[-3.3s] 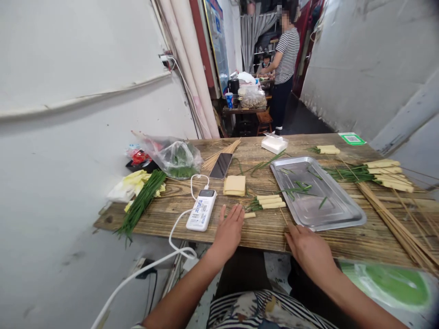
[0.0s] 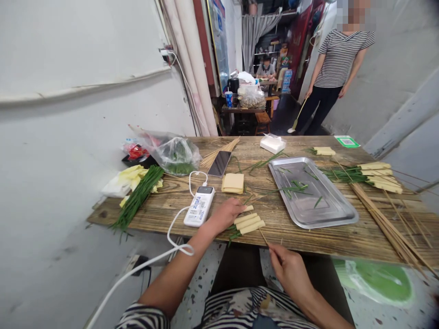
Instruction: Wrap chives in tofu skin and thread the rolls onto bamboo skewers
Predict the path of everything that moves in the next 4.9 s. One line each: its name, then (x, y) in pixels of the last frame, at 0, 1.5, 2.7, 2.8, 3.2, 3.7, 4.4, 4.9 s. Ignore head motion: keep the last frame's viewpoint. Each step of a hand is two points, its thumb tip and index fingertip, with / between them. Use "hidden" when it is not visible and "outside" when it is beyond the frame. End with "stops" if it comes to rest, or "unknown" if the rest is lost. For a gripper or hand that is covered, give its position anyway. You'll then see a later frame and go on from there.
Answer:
single tofu skin chive roll: (247, 208) (247, 210) (253, 207) (257, 208) (255, 209) stops
skewer with tofu skin rolls: (249, 223) (253, 217) (259, 213) (263, 215) (259, 215) stops
bamboo skewer: hidden hidden hidden hidden hidden (312, 250) (283, 248) (280, 244)
left hand: (246, 209)/(248, 212) (250, 222)/(246, 207) (256, 224)/(252, 214) (256, 225)/(252, 215) (258, 227)/(253, 216) (257, 225)/(252, 215) stops
right hand: (273, 250)/(263, 246) (278, 236)/(273, 237) unknown

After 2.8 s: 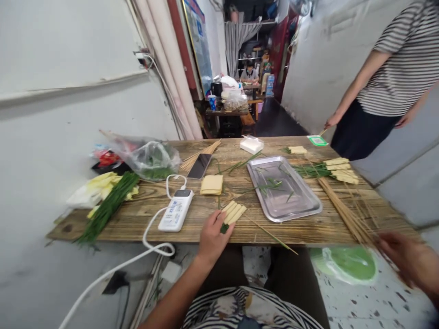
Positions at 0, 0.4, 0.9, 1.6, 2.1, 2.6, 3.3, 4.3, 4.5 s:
bamboo skewer: hidden hidden (276, 240) (254, 242) (250, 238) (249, 239) (244, 234) stops

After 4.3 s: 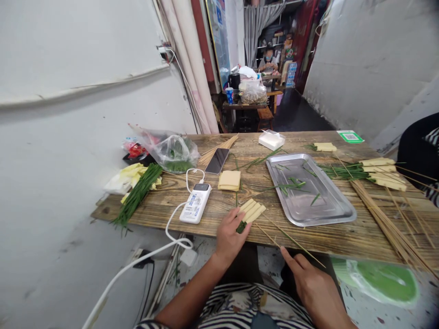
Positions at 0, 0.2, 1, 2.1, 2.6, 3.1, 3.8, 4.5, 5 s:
bamboo skewer: (268, 235) (267, 235) (267, 234) (265, 230) (263, 225) (261, 223) (258, 220) (255, 218) (272, 243)
right hand: (303, 272)/(282, 249) (304, 271)/(282, 248) (304, 269)/(281, 246) (295, 261)/(275, 241) (294, 259)/(271, 237) (290, 259)/(268, 235) (282, 251)/(264, 232) (273, 240)/(258, 225) (285, 244)/(284, 237)

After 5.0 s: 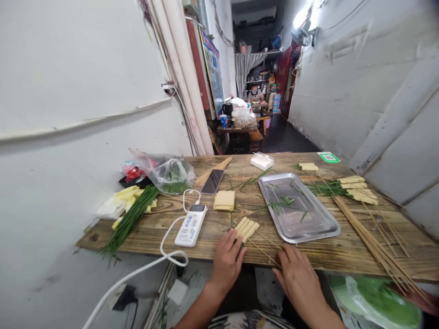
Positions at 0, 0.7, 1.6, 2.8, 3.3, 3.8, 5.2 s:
skewer with tofu skin rolls: (248, 229) (252, 229) (247, 233) (314, 166) stops
loose chive scraps: (283, 203) (283, 203) (283, 203) (283, 203) (283, 203) (272, 205) (258, 170)
left hand: (241, 248)/(244, 238) (255, 242)/(251, 222) (222, 233)/(221, 215) unknown
right hand: (279, 263)/(278, 255) (284, 257)/(273, 250) (279, 270)/(282, 255) (322, 181)/(323, 185) (324, 190)/(323, 191) (277, 207)/(274, 201) (266, 172)/(266, 174)

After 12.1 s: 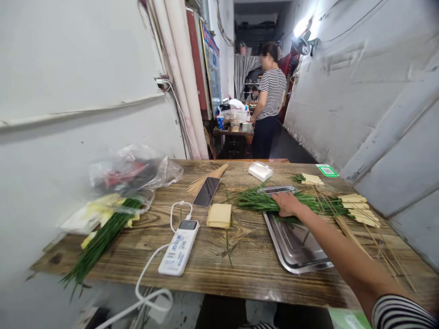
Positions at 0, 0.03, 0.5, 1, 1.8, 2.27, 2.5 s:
bunch of cut green chives: (274, 200) (275, 200) (280, 208) stops
right hand: (281, 213)/(271, 198) (281, 214)/(271, 197) (296, 275)/(291, 266) (283, 264)/(279, 256) (226, 219)/(225, 223) stops

